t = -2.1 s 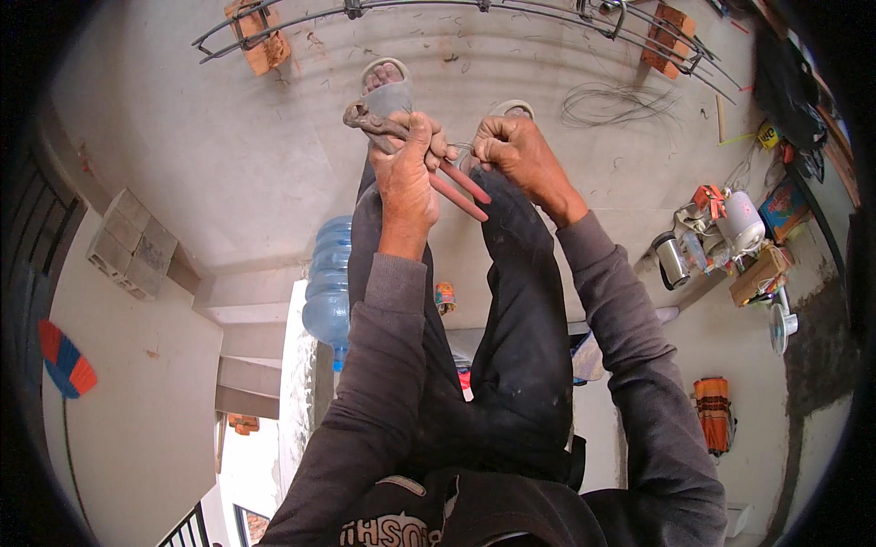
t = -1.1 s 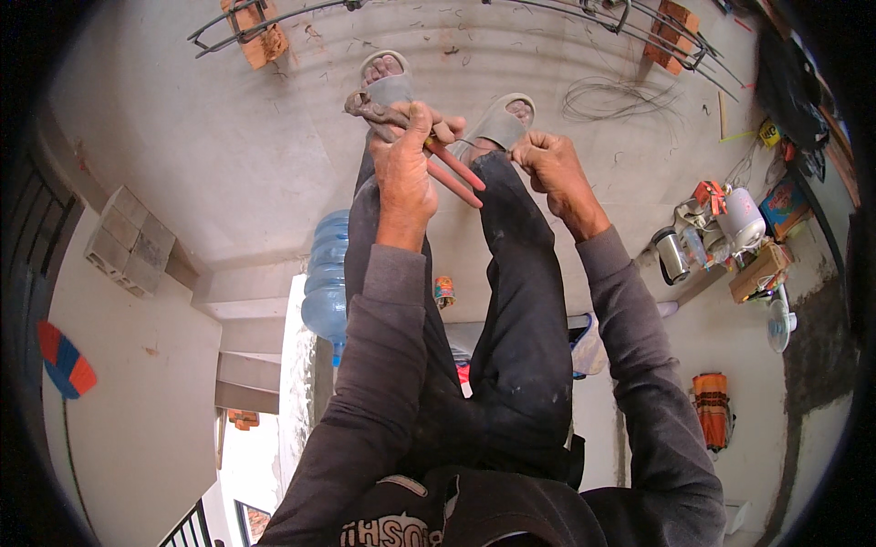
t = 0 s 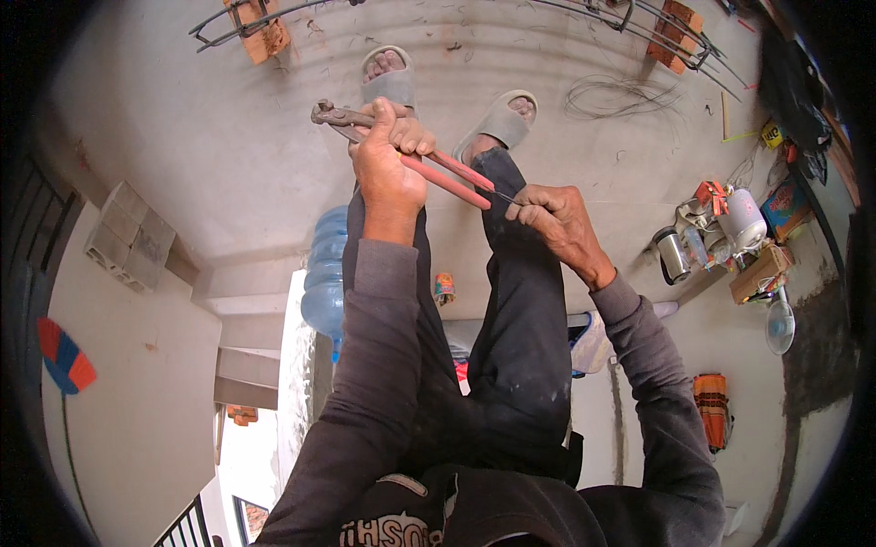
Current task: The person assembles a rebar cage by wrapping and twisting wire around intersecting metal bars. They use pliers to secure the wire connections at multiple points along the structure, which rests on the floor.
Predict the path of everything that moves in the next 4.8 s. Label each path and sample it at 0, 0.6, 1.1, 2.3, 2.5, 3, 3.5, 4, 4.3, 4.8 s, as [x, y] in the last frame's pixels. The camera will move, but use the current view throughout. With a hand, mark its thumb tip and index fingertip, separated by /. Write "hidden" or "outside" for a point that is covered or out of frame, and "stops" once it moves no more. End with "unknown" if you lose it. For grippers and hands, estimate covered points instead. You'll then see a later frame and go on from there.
red-handled pliers: [401, 148] [400, 143] [406, 145] [432, 138] [421, 140] [431, 139] [430, 142] [426, 138] stops
short piece of tie wire: [468, 176] [484, 175] [473, 173] [482, 130] [480, 179] [491, 130] [487, 186] [496, 144] [482, 154] [504, 155]
left hand: [378, 98]/[391, 113] [378, 93]/[387, 111] [387, 93]/[394, 108] [436, 92]/[442, 109] [424, 90]/[430, 108] [434, 90]/[438, 110] [412, 86]/[417, 107] [423, 86]/[429, 104] stops
right hand: [526, 209]/[518, 212] [552, 190]/[554, 185] [518, 192]/[521, 186] [521, 120]/[530, 121] [517, 205]/[522, 205] [538, 116]/[538, 122] [539, 227]/[534, 228] [551, 142]/[551, 152] [534, 170]/[541, 173] [566, 159]/[570, 164]

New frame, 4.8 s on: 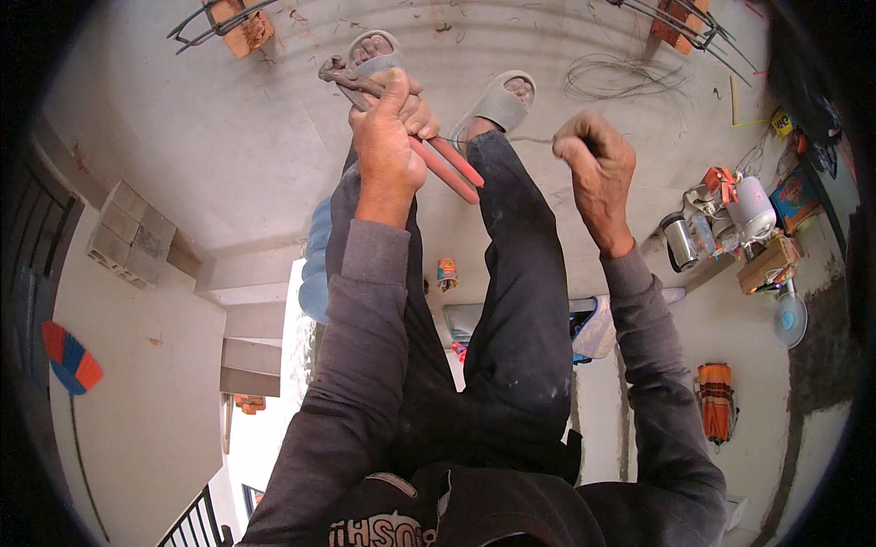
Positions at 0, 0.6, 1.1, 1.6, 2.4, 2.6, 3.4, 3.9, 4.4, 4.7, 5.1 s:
red-handled pliers: [404, 123] [396, 119] [409, 118] [404, 118] [400, 115] [386, 124] [410, 113] [387, 116] [379, 111] stops
short piece of tie wire: [493, 138] [468, 148] [490, 128] [473, 161] [469, 132] [462, 163] [489, 104] [470, 152] [463, 119] [453, 165] [483, 144]
left hand: [398, 69]/[406, 86] [393, 68]/[398, 83] [417, 65]/[424, 86] [403, 63]/[411, 83] [389, 62]/[399, 81] [357, 68]/[372, 82] [415, 63]/[418, 85] [360, 64]/[370, 78] [373, 60]/[376, 79] [358, 63]/[366, 78] [341, 66]/[361, 78]
right hand: [561, 142]/[567, 147] [526, 172]/[530, 169] [562, 118]/[558, 123] [520, 198]/[528, 191] [525, 164]/[529, 163] [507, 217]/[518, 214] [556, 92]/[559, 90] [556, 199]/[557, 216] [539, 127]/[544, 133] [510, 219]/[515, 222] [540, 176]/[536, 187]

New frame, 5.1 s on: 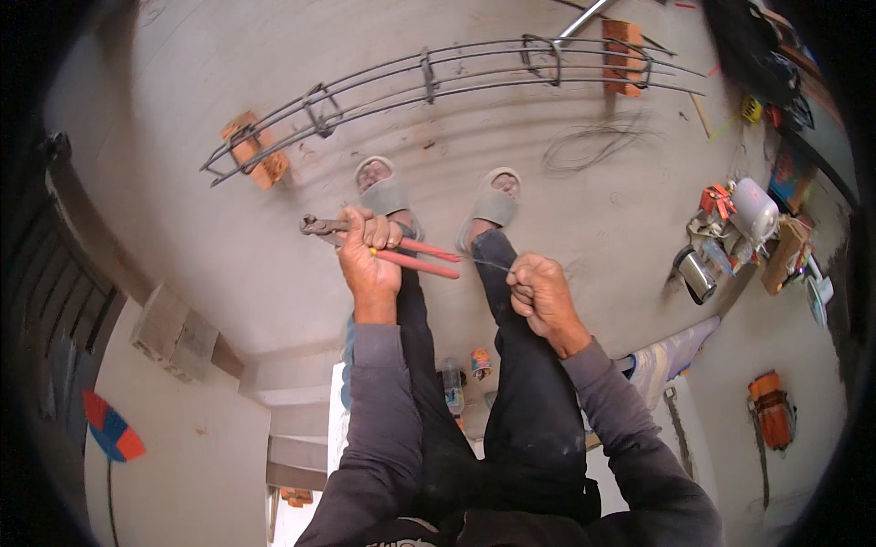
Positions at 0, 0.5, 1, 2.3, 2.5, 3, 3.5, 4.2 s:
red-handled pliers: [379, 246] [412, 237] [448, 239] [611, 236] [592, 218] [562, 150] [553, 149] [577, 146]
short piece of tie wire: [467, 257] [468, 246] [475, 237] [596, 223] [536, 158] [509, 55] [521, 48] [527, 47]
left hand: [347, 210]/[364, 217] [402, 198]/[403, 211] [446, 200]/[452, 211] [613, 222]/[591, 227] [553, 171]/[538, 166] [522, 69]/[495, 52] [535, 53]/[513, 58] [535, 48]/[520, 54]
right hand: [520, 271]/[519, 281] [518, 263]/[516, 251] [489, 244]/[487, 237] [618, 263]/[605, 263] [598, 236]/[595, 242] [567, 167]/[565, 175] [557, 169]/[560, 167] [561, 158]/[564, 155]

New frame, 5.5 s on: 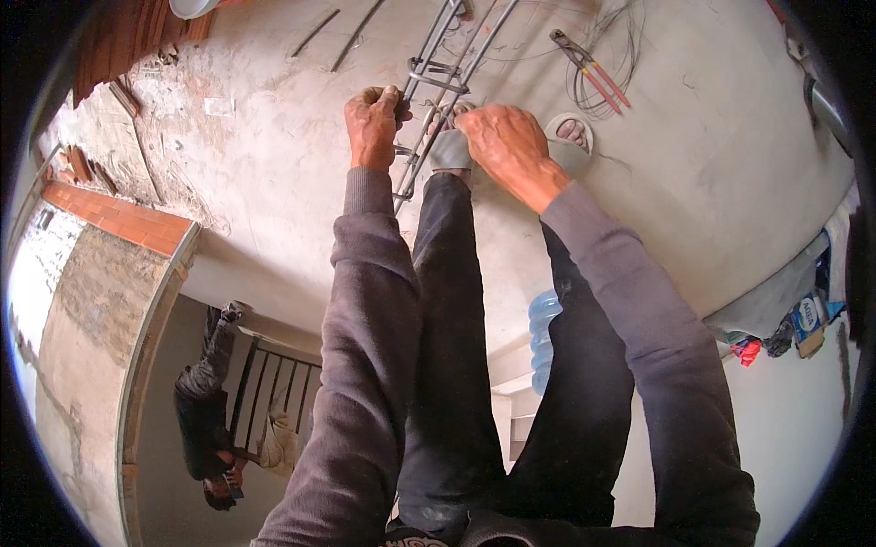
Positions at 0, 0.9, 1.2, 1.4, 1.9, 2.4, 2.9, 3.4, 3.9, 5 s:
short piece of tie wire: [427, 104] [436, 86] [440, 103] [435, 100] [423, 107] [426, 104] [420, 90] [430, 71] [418, 58] [421, 64]
left hand: [394, 86]/[403, 98] [420, 77]/[419, 81] [435, 78]/[424, 85] [434, 81]/[422, 85] [413, 75]/[417, 85] [399, 73]/[403, 83] [403, 72]/[406, 81] [420, 70]/[416, 80] [439, 73]/[424, 85] [433, 76]/[421, 92]
right hand: [471, 127]/[473, 130] [462, 96]/[468, 100] [445, 112]/[446, 124] [441, 104]/[437, 113] [432, 115]/[429, 118] [433, 105]/[422, 104] [437, 91]/[427, 97] [446, 73]/[450, 71] [421, 31]/[421, 29] [435, 44]/[428, 41]

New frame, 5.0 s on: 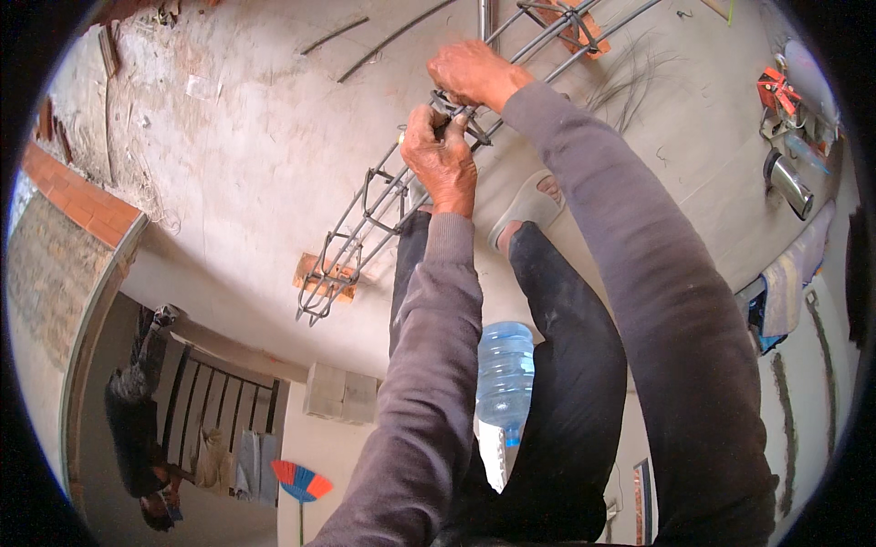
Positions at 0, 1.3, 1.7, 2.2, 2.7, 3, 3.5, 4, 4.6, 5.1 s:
short piece of tie wire: [445, 101] [457, 113] [456, 121] [445, 106] [439, 117] [419, 134] [461, 131] [453, 139] [456, 116] [454, 114]
left hand: [458, 118]/[443, 132] [456, 120]/[447, 126] [465, 124]/[448, 120] [451, 107]/[437, 102] [430, 115]/[429, 107] [412, 136]/[412, 131] [455, 134]/[450, 129] [478, 128]/[459, 121] [461, 128]/[457, 127] [459, 130]/[457, 126]
right hand: [460, 83]/[453, 78] [471, 116]/[478, 116] [471, 125]/[472, 125] [450, 115]/[461, 118] [460, 127]/[447, 125] [438, 162]/[426, 151] [476, 155]/[464, 152] [467, 178]/[454, 146] [462, 112]/[457, 103] [461, 117]/[460, 110]

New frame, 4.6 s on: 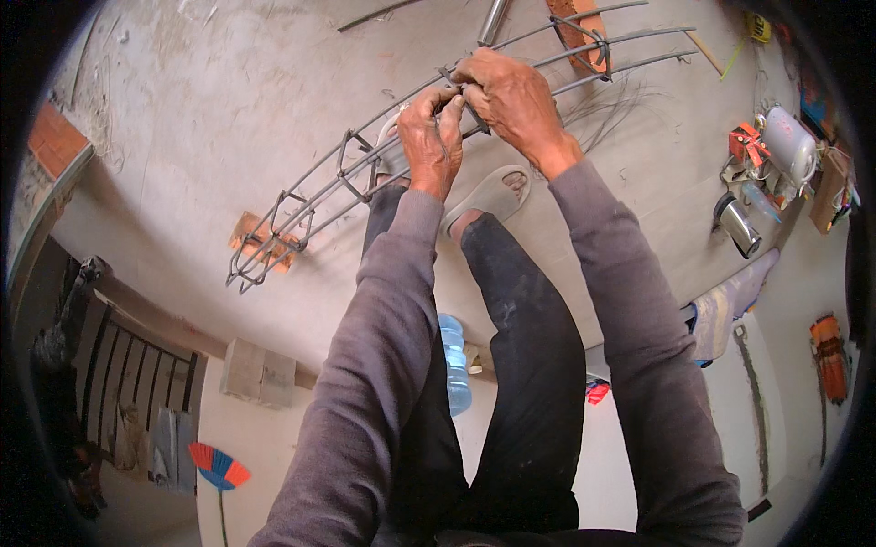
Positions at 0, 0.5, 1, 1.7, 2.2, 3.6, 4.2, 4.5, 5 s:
short piece of tie wire: [458, 88] [455, 85] [459, 94] [462, 61] [468, 81] [451, 95] [445, 124] [445, 143] [434, 139]
left hand: [459, 100]/[453, 99] [457, 102]/[455, 98] [456, 85]/[454, 80] [459, 68]/[462, 57] [463, 105]/[456, 89] [457, 101]/[455, 96] [454, 92]/[439, 98] [463, 107]/[453, 96] [465, 112]/[439, 96]
right hand: [469, 83]/[466, 75] [462, 90]/[463, 83] [477, 108]/[469, 98] [480, 77]/[471, 64] [498, 61]/[497, 67] [456, 88]/[466, 95] [552, 162]/[565, 144] [550, 147]/[566, 144] [551, 145]/[559, 145]

